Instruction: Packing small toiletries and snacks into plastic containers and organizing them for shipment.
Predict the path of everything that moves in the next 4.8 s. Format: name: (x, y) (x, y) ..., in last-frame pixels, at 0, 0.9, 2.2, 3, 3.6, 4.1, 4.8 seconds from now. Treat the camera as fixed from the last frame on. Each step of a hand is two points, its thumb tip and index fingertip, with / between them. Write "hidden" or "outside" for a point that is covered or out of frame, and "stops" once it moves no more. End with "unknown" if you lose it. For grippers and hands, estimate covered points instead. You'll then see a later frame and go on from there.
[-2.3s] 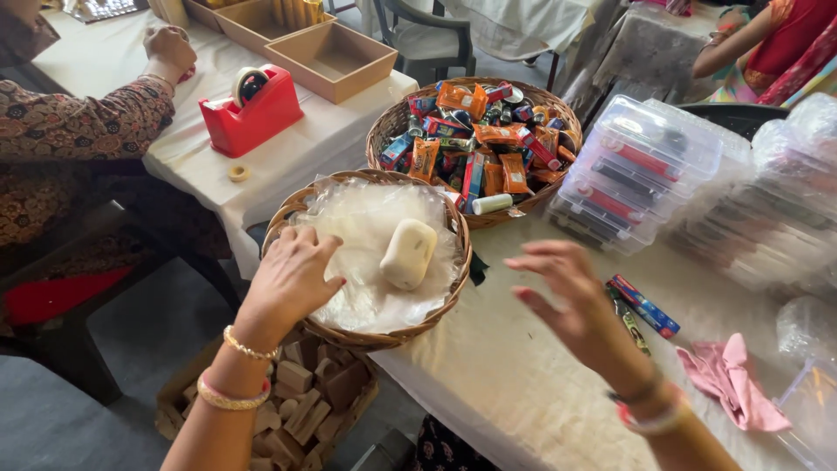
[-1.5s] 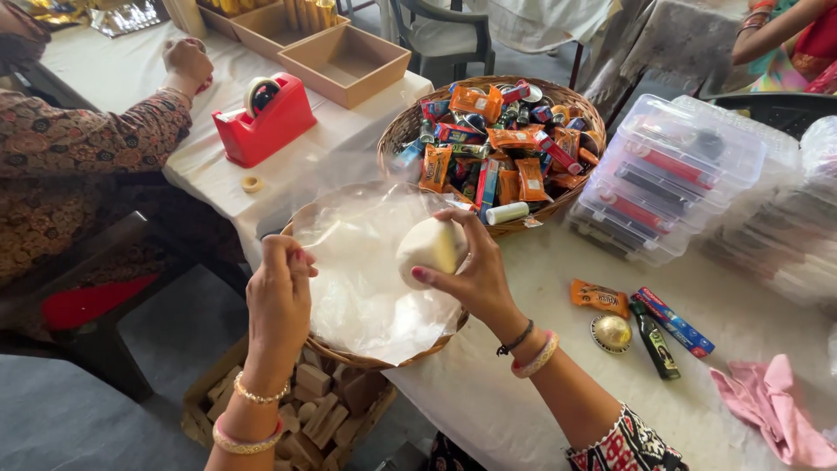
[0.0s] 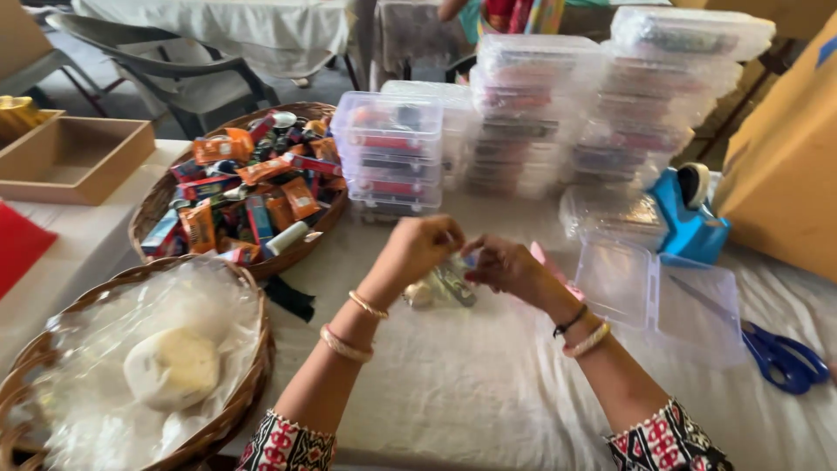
clear plastic bag: (447, 277) (425, 228) (422, 279) (414, 269) (431, 270) stops
Colgate toothpaste box: hidden hidden (501, 233) (481, 255) (462, 265) (450, 266) (447, 267)
left hand: (460, 250)/(458, 231) (384, 201)/(378, 201) (407, 240)/(403, 248) (400, 234)/(397, 243) (410, 235)/(407, 239) stops
right hand: (469, 280)/(461, 255) (423, 277)/(426, 246) (509, 247)/(500, 225) (487, 258)/(478, 253) (473, 265)/(464, 256) (472, 253)/(476, 246) (476, 248)/(468, 251)

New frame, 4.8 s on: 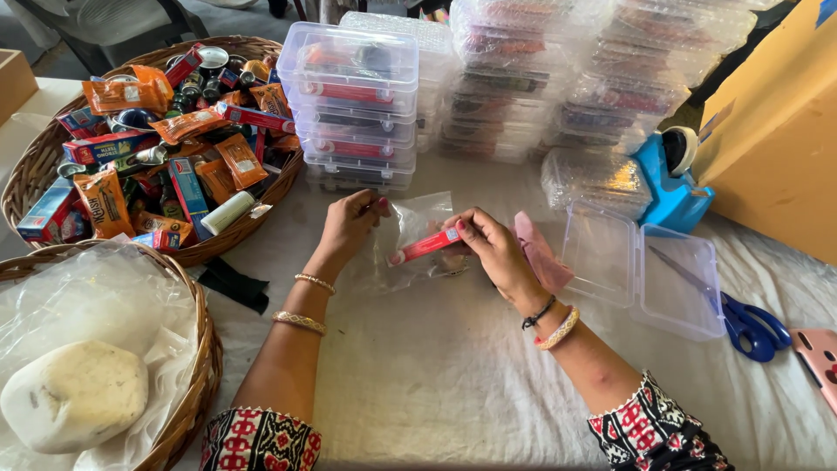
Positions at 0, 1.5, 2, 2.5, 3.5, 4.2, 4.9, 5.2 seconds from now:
clear plastic bag: (412, 243) (404, 246) (392, 248) (401, 246) stops
Colgate toothpaste box: (426, 246) (392, 272) (378, 275) (410, 273) stops
small dark green bottle: (497, 253) (497, 253) (497, 253) (501, 251) (505, 248) (486, 219) (444, 237) (407, 247)
right hand: (461, 226)/(450, 228) (426, 264)/(416, 255) (428, 264)/(427, 253) (455, 274)/(453, 231) (483, 242)/(492, 215) (503, 207)/(504, 191) (467, 231)/(468, 214) (445, 244)/(447, 236)

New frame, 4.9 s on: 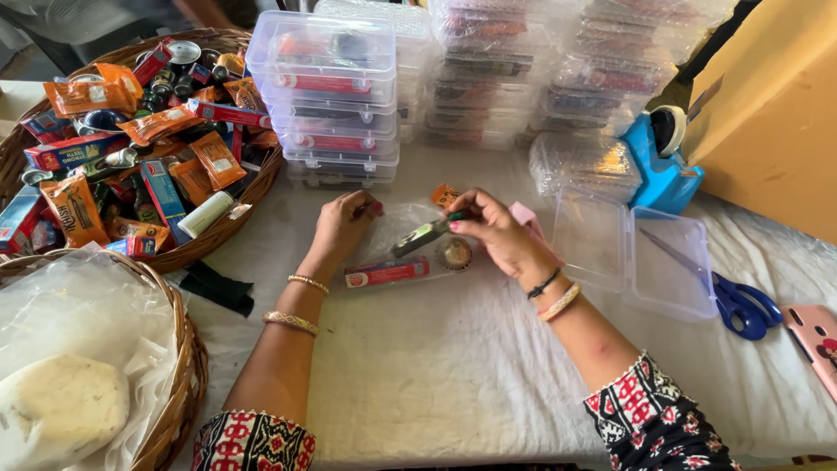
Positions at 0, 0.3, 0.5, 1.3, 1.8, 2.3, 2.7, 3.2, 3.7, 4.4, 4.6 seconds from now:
small dark green bottle: (428, 233) (392, 245) (396, 257) stops
orange sachet: (447, 198) (447, 198) (447, 198) (447, 198) (447, 198) (447, 198) (447, 198) (447, 198) (447, 198) (477, 196) (500, 197)
round golden container: (455, 254) (455, 254) hidden hidden hidden hidden hidden hidden (467, 242) (492, 236) (500, 234)
right hand: (454, 225)/(455, 208) (433, 239)/(435, 231) (431, 240)/(428, 228) (436, 249)/(439, 244) (430, 258)/(426, 240) (437, 258)/(430, 238) (437, 255)/(427, 237) (438, 259)/(423, 244) (466, 255)/(464, 228) (471, 215)/(483, 196) (501, 209)/(502, 193)

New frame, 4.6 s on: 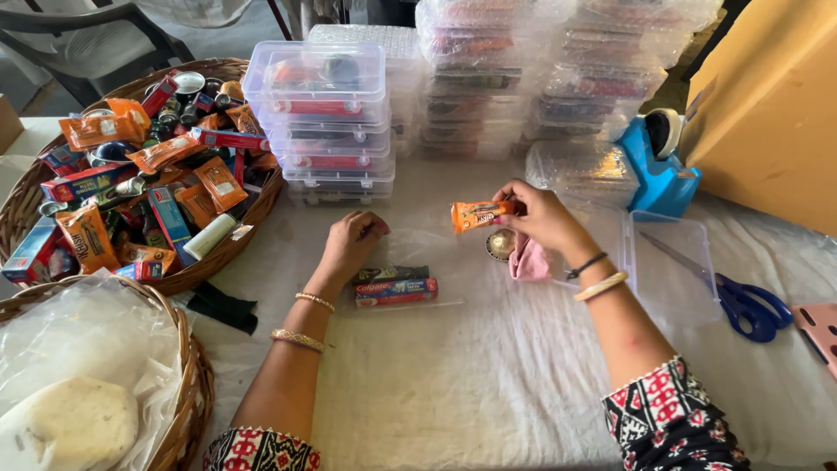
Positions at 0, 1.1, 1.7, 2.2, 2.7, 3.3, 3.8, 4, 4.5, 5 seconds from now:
Colgate toothpaste box: (395, 292) (395, 292) (395, 292) (395, 292) (395, 292) (395, 292) (424, 289) (428, 289) hidden hidden
orange sachet: (481, 213) (397, 258) (397, 258) (397, 258) (397, 258) (397, 258) (365, 256) (363, 256) (360, 256) (367, 257)
round golden container: (501, 243) (501, 243) (480, 248) (462, 252) (430, 249) (415, 253) stops
pink cloth: (528, 258) (528, 258) (528, 258) (528, 258) (528, 258) (528, 258) (528, 258) (528, 258) (528, 258) (532, 240)
left hand: (381, 229)/(382, 228) (381, 227)/(382, 227) (376, 224)/(377, 224) (374, 229)/(376, 225) (378, 231)/(380, 227) (378, 233)/(381, 225) (432, 269)/(433, 233) (435, 277)/(432, 235) (434, 276)/(432, 246) (445, 284)/(441, 240)
right hand: (498, 219)/(499, 203) (444, 252)/(448, 225) (458, 245)/(448, 214) (453, 268)/(463, 234) (432, 262)/(441, 225) (449, 230)/(443, 220) (436, 247)/(442, 216) (437, 247)/(444, 220) (445, 252)/(445, 224) (494, 259)/(501, 236)

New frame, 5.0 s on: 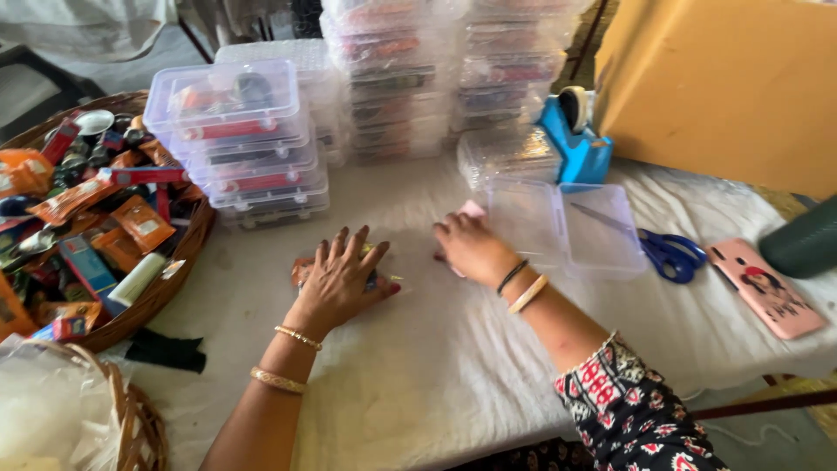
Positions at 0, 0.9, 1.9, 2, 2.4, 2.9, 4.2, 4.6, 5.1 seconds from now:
clear plastic bag: (348, 271) (337, 292) (337, 292) (342, 285) (343, 285) (343, 279) (483, 248) (483, 249) (450, 247)
Colgate toothpaste box: hidden (341, 308) (341, 308) (341, 308) (339, 307) (343, 305) (496, 269) (495, 263) (455, 261)
small dark green bottle: (335, 286) (335, 286) (335, 286) (335, 286) (342, 286) (339, 287) (486, 257) (482, 256) (446, 250)
orange sachet: (305, 271) (304, 277) (304, 277) hidden hidden hidden (458, 246) (451, 250) (430, 237)
round golden container: (358, 259) (358, 259) (358, 259) (358, 259) (361, 260) (360, 253) (490, 230) (488, 229) (465, 231)
pink cloth: (468, 229) (465, 303) (495, 289) (469, 277) (526, 218) (558, 217) stops
clear hinged plastic box: (565, 230) (522, 260) (485, 240) (472, 234) (462, 245) (462, 245) (462, 245) (462, 245) (443, 238)
left hand: (393, 285)/(383, 243) (445, 322)/(457, 273) (375, 255)/(371, 225) (353, 248)/(342, 227) (343, 253)/(339, 244) (329, 248)/(330, 246) (459, 309)/(460, 266) (471, 324)/(467, 294) (422, 288)/(416, 247)
right hand: (439, 253)/(442, 230) (473, 316)/(462, 307) (480, 306)/(487, 282) (454, 294)/(463, 273) (520, 220)/(529, 205) (379, 251)/(384, 210) (501, 224)/(488, 216) (489, 228)/(497, 212) (473, 224)/(481, 199)

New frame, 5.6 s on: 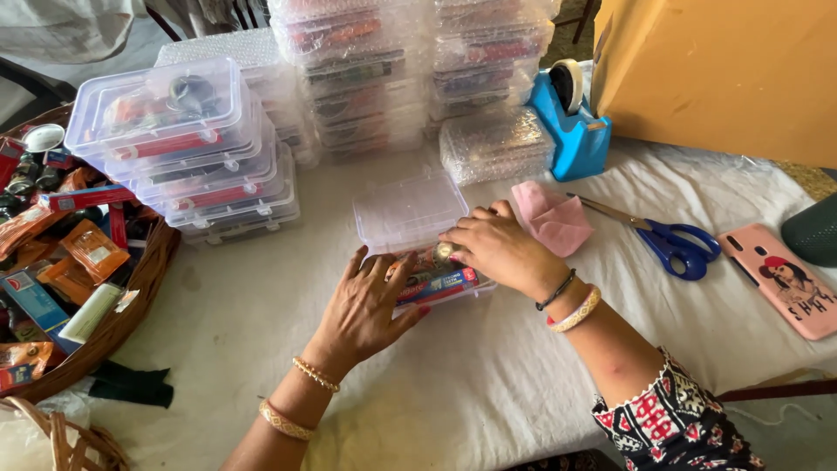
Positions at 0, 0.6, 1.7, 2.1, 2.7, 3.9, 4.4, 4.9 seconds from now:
clear plastic bag: (429, 273) (435, 272) (422, 276) (428, 285) (431, 279) (409, 260) (396, 251) (156, 57)
Colgate toothpaste box: (437, 287) (445, 292) (431, 299) (431, 299) (440, 297) hidden hidden (185, 96)
round golden container: (447, 250) (454, 256) (446, 259) (446, 259) (449, 259) (429, 242) (420, 234) (190, 17)
clear hinged plastic box: (422, 245) (425, 245) (410, 250) (429, 274) (427, 273) (410, 254) (391, 245) (153, 50)
left hand: (427, 309)/(411, 254) (426, 324)/(434, 287) (354, 197)/(322, 175) (385, 257)/(391, 240) (420, 331)/(429, 292) (383, 314)/(419, 270) (364, 303)/(394, 263) (182, 125)/(136, 59)
right hand: (452, 256)/(444, 242) (485, 282)/(460, 239) (464, 265)/(465, 252) (498, 218)/(506, 216) (486, 308)/(490, 255) (447, 227)/(446, 214) (447, 227)/(433, 207) (456, 210)/(430, 220)

